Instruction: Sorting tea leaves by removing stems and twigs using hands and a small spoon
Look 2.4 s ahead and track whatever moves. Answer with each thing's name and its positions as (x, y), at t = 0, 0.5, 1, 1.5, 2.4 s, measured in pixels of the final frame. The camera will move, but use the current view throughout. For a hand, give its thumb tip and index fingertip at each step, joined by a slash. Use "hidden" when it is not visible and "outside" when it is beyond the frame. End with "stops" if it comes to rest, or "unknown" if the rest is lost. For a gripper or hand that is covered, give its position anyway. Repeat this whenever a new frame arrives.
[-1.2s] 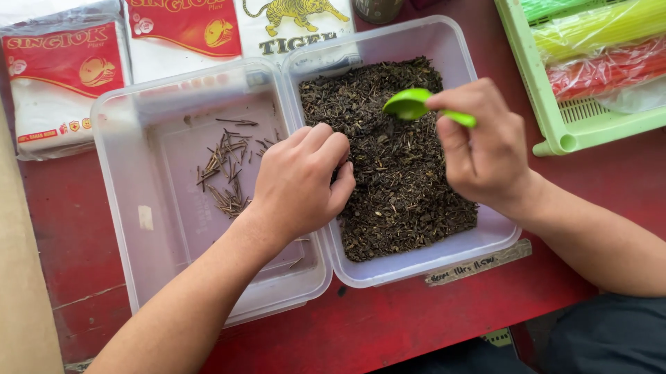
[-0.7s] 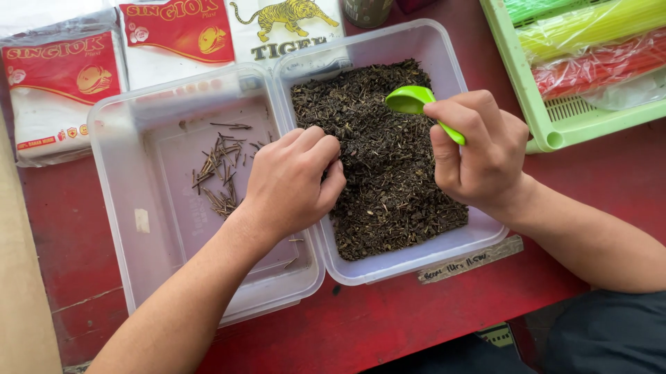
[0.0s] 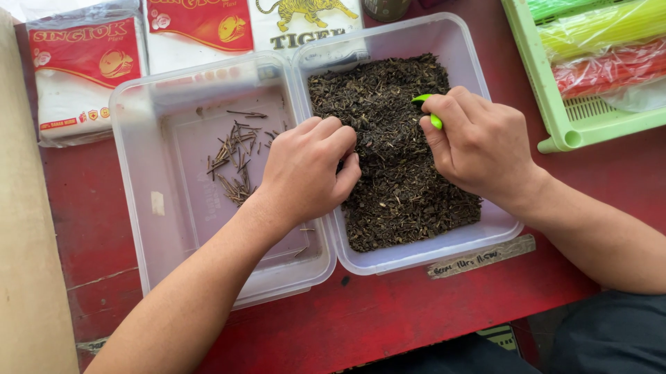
small green plastic spoon: (430, 107) (432, 113) (429, 114) (431, 113) (422, 135)
right hand: (424, 116)/(426, 107) (417, 124)/(425, 112) (415, 127)/(424, 114) (423, 128)/(419, 111) (438, 159)/(423, 140)

